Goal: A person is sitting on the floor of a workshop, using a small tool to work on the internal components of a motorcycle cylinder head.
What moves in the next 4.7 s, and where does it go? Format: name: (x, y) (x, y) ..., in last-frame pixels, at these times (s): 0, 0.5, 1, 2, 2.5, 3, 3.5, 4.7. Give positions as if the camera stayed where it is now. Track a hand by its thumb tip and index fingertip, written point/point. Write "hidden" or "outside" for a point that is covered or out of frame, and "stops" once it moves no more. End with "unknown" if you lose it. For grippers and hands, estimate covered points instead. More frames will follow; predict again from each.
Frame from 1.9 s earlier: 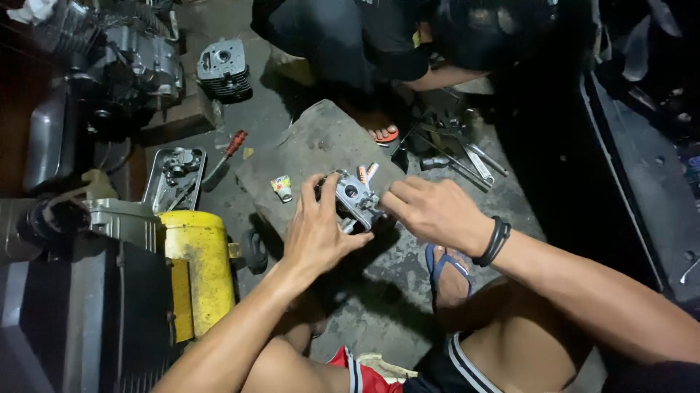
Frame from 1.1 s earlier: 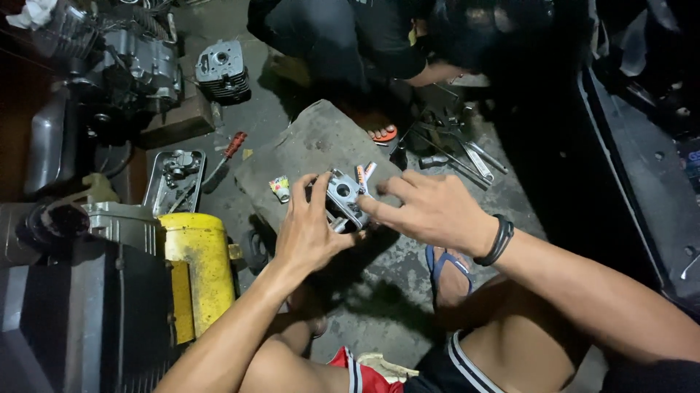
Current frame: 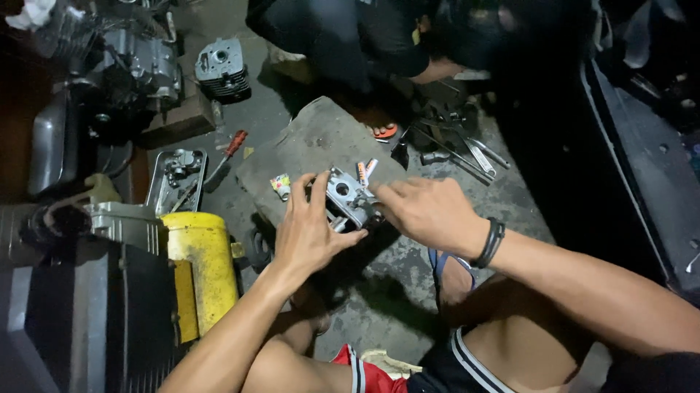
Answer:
small metal hand tool: (372, 196) (377, 206) (371, 205) (381, 209) (383, 205) (381, 202) (381, 205) (378, 211)
right hand: (382, 200)/(385, 195) (385, 199)/(407, 211) (376, 208)/(380, 197) (385, 203)/(399, 203) (387, 200)/(403, 205) (383, 198)/(402, 216) (383, 207)/(400, 207) (383, 205)/(404, 224)

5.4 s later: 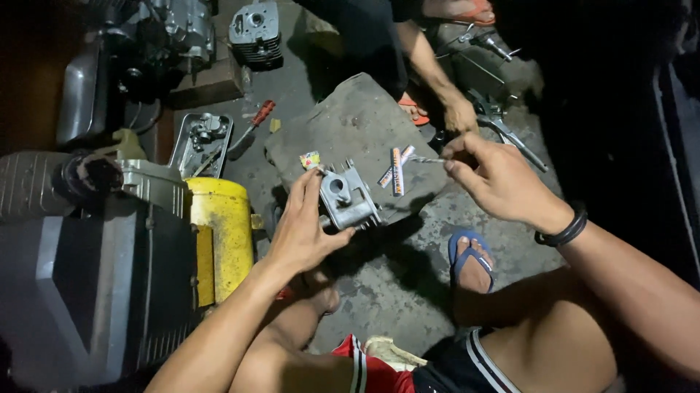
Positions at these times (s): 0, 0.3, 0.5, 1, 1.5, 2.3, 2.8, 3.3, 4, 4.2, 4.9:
silver motorcycle cylinder head: (346, 200) (340, 199) (331, 201) (331, 201) (331, 201) (353, 191) (360, 196) (371, 166) (354, 146) (348, 151) (337, 167)
small metal hand tool: (437, 160) (426, 172) (426, 178) (418, 166) (420, 161) (381, 149) (422, 130) (397, 112) (393, 90) (382, 91) (375, 154)
left hand: (352, 234)/(322, 171) (351, 232)/(315, 174) (327, 221)/(299, 191) (403, 293)/(418, 277) (344, 233)/(358, 218) (362, 227)/(325, 158) (366, 228)/(341, 167) (357, 204)/(401, 225) (347, 206)/(386, 222) (350, 207)/(383, 227) (354, 202)/(315, 143)
right hand: (451, 169)/(448, 157) (437, 176)/(433, 166) (433, 182)/(435, 175) (435, 174)/(428, 155) (429, 170)/(431, 163) (400, 147)/(381, 142) (428, 146)/(420, 128) (380, 120)/(369, 125) (375, 110)/(361, 121) (356, 129)/(345, 130) (372, 165)/(381, 185)

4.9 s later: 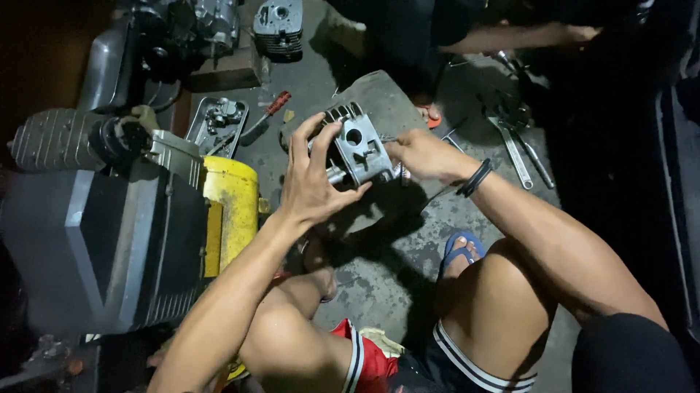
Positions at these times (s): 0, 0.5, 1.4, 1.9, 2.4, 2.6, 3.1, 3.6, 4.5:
silver motorcycle cylinder head: (355, 148) (355, 166) stops
small metal hand tool: (390, 141) (402, 135) (373, 156) (371, 155) (372, 153) (374, 158) (374, 154) (377, 154) (370, 151)
left hand: (369, 183)/(339, 122) (359, 200)/(342, 143) (358, 198)/(343, 138) (360, 196)/(344, 137) (359, 194)/(345, 140) stops
right hand: (387, 151)/(394, 171) (404, 141)/(402, 134) (377, 164)/(382, 154) (375, 164)/(382, 154) (374, 165)/(387, 156) (376, 169)/(383, 163) (379, 157)/(385, 151) (383, 161)/(394, 155) (377, 150)/(385, 153)

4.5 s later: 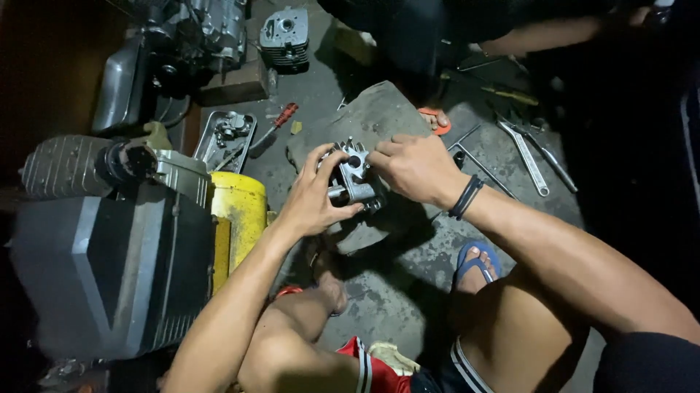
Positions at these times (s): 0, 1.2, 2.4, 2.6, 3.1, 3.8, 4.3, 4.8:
small metal hand tool: (370, 165) (383, 169) (402, 172) (402, 194) (394, 195) (395, 202) (394, 218) (392, 202)
left hand: (359, 211)/(347, 155) (363, 211)/(358, 153) (369, 203)/(357, 149) stops
right hand: (376, 164)/(384, 166) (385, 178)/(388, 178) (404, 177)/(409, 170) (410, 201)/(417, 192) (403, 202)/(401, 195) (403, 210)/(403, 204) (403, 221)/(403, 218) (399, 214)/(404, 208)

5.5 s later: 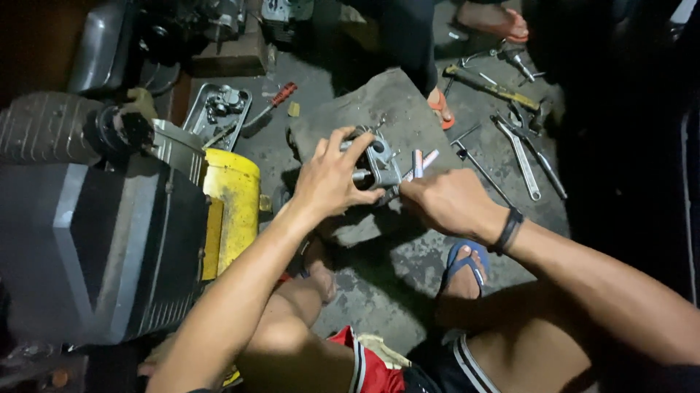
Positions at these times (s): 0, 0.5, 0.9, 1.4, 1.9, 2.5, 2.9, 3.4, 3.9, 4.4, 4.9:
right hand: (413, 196)/(414, 193) (416, 194)/(413, 187) (412, 195)/(408, 184) (411, 192)/(410, 182) (410, 195)/(408, 187) (407, 189)/(407, 182) (411, 199)/(413, 193) (409, 190)/(414, 180) (415, 194)/(415, 193) (407, 199)/(413, 197) (412, 193)/(411, 179)

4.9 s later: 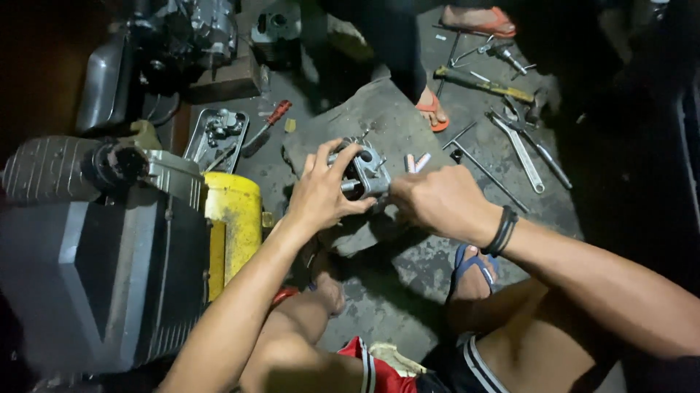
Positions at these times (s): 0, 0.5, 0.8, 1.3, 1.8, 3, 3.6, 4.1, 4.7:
right hand: (402, 201)/(401, 187) (401, 198)/(405, 189) (397, 203)/(397, 199) (397, 207)/(394, 198) (401, 207)/(397, 197) (400, 196)/(394, 179) (399, 213)/(397, 208) (403, 211)/(391, 198) (402, 203)/(402, 202)

